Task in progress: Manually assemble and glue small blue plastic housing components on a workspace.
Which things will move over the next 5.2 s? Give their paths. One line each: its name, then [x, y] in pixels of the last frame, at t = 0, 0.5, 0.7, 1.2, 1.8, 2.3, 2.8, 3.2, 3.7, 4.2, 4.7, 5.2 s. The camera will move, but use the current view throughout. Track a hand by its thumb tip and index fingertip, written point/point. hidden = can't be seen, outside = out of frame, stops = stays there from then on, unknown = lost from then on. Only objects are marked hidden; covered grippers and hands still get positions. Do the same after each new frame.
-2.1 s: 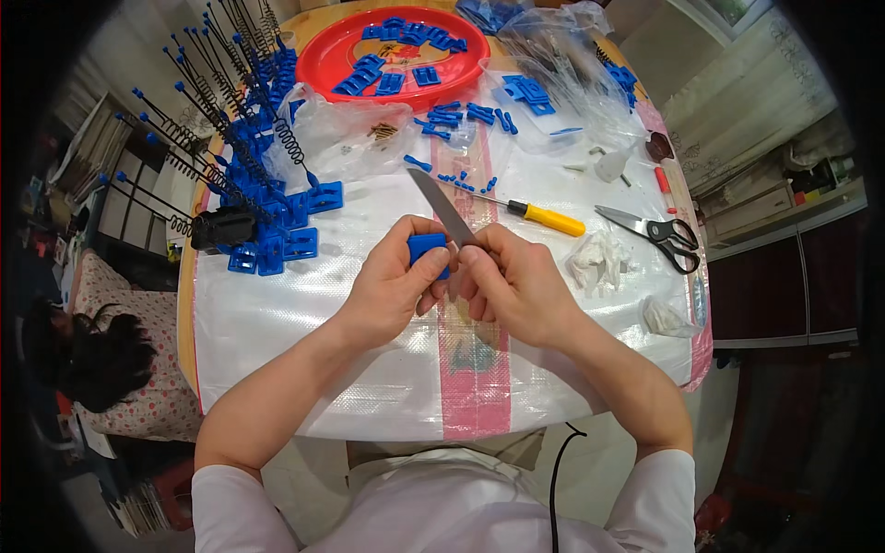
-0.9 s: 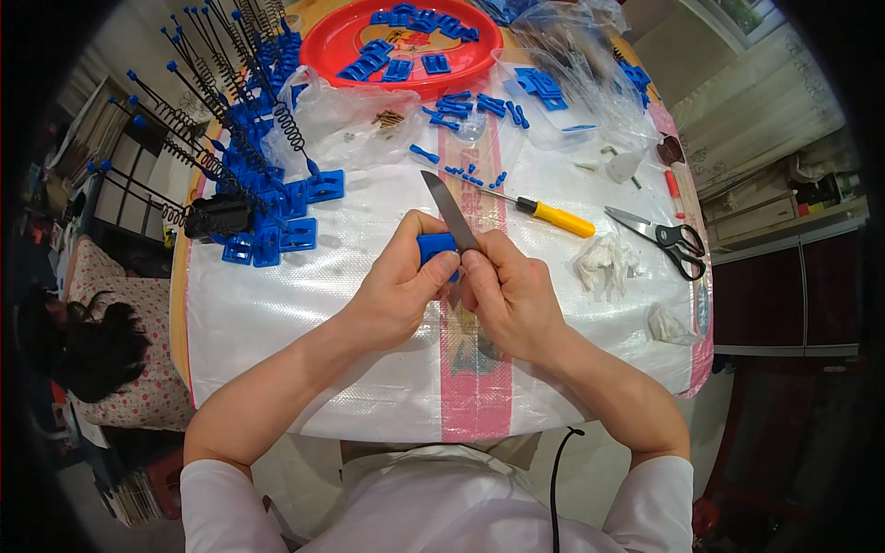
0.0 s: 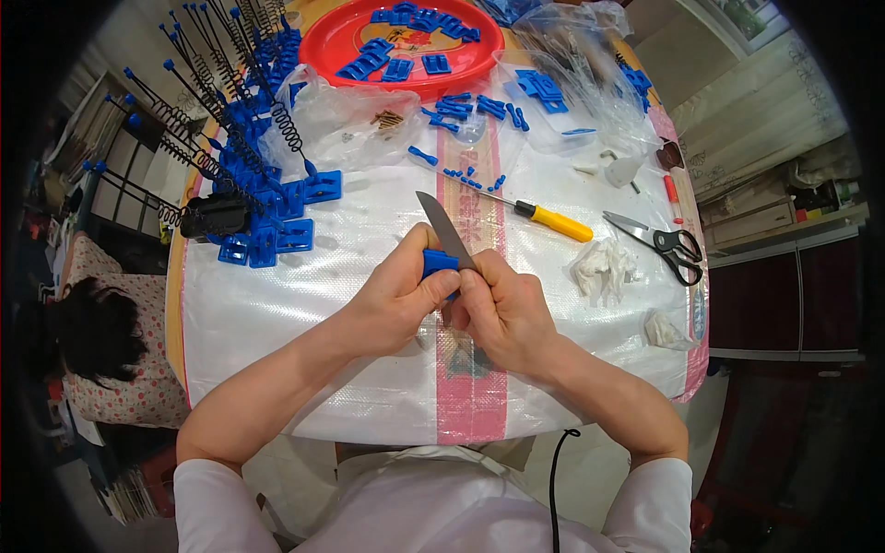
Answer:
black-handled knife: [460, 254] [462, 253] [465, 250] [466, 247] [460, 251] [469, 249] [567, 188] [600, 209] [598, 227] stops
blue slotted housing base: [440, 265] [441, 266] [444, 268] [442, 264] [449, 267] [451, 268] [437, 253] [441, 249] [460, 263] [467, 270] [467, 275] [467, 282]
blue cover plate with round hole: [440, 261] [443, 262] [445, 266] [444, 261] [451, 264] [452, 265] [437, 250] [442, 247] [461, 262] [469, 268] [470, 272] [472, 279]
left hand: [460, 274]/[464, 256] [463, 271]/[470, 247] [469, 275]/[472, 251] [461, 270]/[467, 254] [465, 278]/[480, 254] [474, 282]/[486, 251] [423, 227]/[464, 227] [420, 225]/[470, 221] [435, 240]/[479, 230] [449, 248]/[486, 239] [449, 253]/[481, 246] [454, 258]/[482, 254]
right hand: [462, 280]/[461, 279] [471, 272]/[474, 279] [477, 265]/[476, 294] [477, 270]/[472, 273] [470, 276]/[473, 272] [474, 260]/[475, 303] [565, 212]/[560, 234] [589, 216]/[611, 209] [483, 306]/[497, 224] [490, 299]/[487, 242] [486, 302]/[484, 249] [489, 306]/[484, 254]

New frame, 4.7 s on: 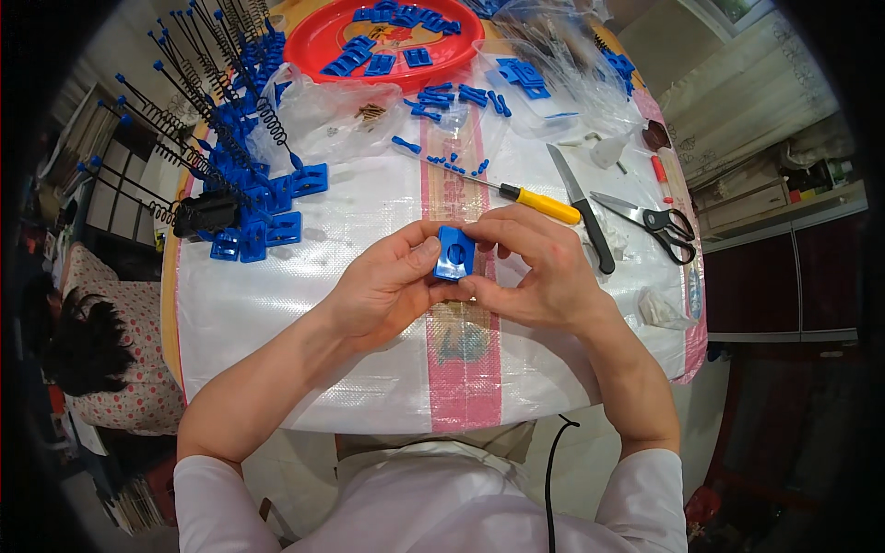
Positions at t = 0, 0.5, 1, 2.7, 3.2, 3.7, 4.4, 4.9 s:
blue slotted housing base: [454, 256] [454, 263] [451, 257] [464, 281] [455, 269] [455, 267] [453, 265] [453, 249]
blue cover plate with round hole: [456, 253] [459, 260] [457, 253] [459, 260] [458, 244] [460, 241] [483, 206] [513, 189]
left hand: [434, 234]/[467, 228] [440, 240]/[468, 236] [434, 238]/[467, 233] [454, 265]/[486, 254] [421, 231]/[478, 237] [423, 226]/[479, 245] [427, 227]/[483, 242] [431, 237]/[467, 217]
right hand: [474, 283]/[469, 229] [477, 287]/[470, 234] [470, 280]/[468, 230] [483, 265]/[477, 244] [491, 250]/[481, 227] [494, 239]/[488, 224] [516, 208]/[500, 203] [534, 193]/[529, 179]

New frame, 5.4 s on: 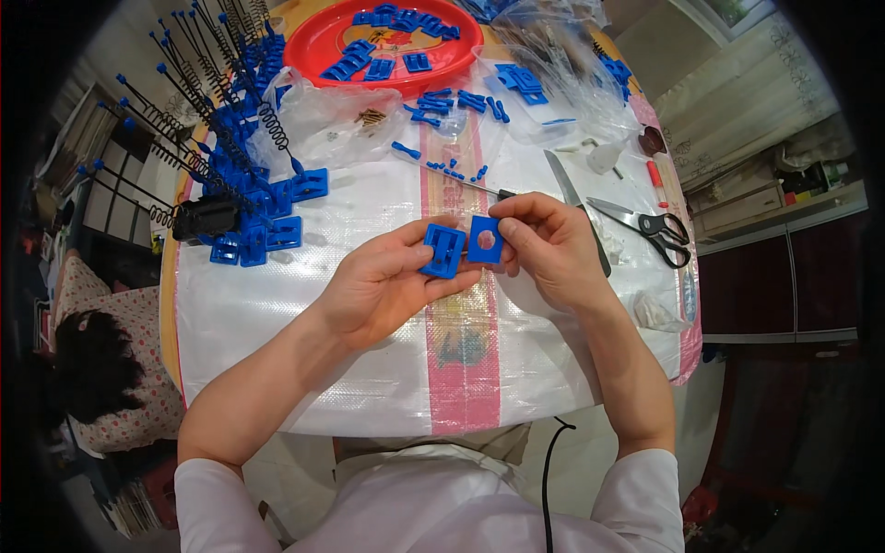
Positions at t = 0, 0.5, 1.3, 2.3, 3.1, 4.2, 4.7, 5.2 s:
blue slotted housing base: [442, 252] [439, 245] [443, 249] [455, 274] [459, 290] [453, 287] [458, 280] [460, 283]
blue cover plate with round hole: [485, 239] [474, 241] [457, 250] [461, 271] [464, 285] [455, 284] [461, 278] [462, 281]
left hand: [429, 243]/[461, 225] [422, 229]/[465, 222] [425, 230]/[464, 217] [437, 262]/[484, 250] [434, 284]/[487, 264] [430, 281]/[481, 263] [433, 273]/[486, 254] [435, 275]/[488, 258]
right hand: [506, 221]/[493, 214] [486, 267]/[483, 219] [470, 280]/[472, 222] [472, 306]/[469, 241] [474, 318]/[468, 251] [475, 322]/[471, 240] [476, 316]/[475, 247] [478, 313]/[477, 249]

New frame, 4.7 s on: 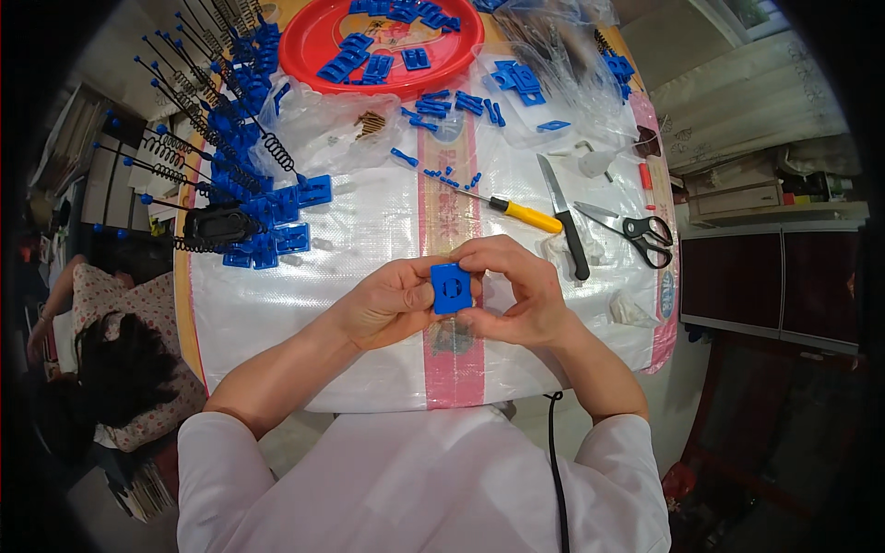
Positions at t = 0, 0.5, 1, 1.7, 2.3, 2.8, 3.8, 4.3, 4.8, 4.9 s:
right hand: [465, 319]/[465, 264] [466, 316]/[467, 267] [462, 324]/[463, 269] [465, 319]/[463, 267] [465, 325]/[460, 269] [469, 337]/[464, 254] [465, 327]/[456, 261] [465, 322]/[456, 272] stops

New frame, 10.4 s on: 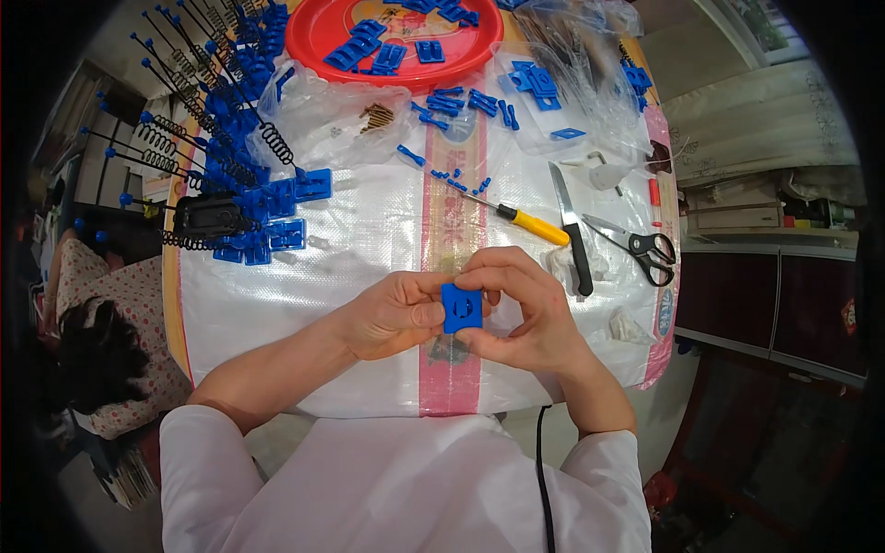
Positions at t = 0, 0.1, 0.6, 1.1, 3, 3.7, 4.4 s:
blue slotted housing base: [459, 308] [459, 307] [459, 301] [456, 297] [422, 248] hidden hidden
blue cover plate with round hole: [463, 308] [462, 307] [469, 294] [464, 296] [551, 229] [454, 272] [432, 245]
left hand: [442, 311]/[484, 287] [441, 310]/[484, 286] [443, 301]/[479, 271] [443, 293]/[475, 259] [403, 270]/[414, 224] [457, 279]/[463, 265] [425, 242]/[436, 242]
right hand: [466, 334]/[462, 281] [467, 334]/[461, 281] [476, 322]/[473, 266] [470, 322]/[468, 268] [549, 241]/[555, 229] [557, 255]/[575, 232] [605, 172]/[620, 187]

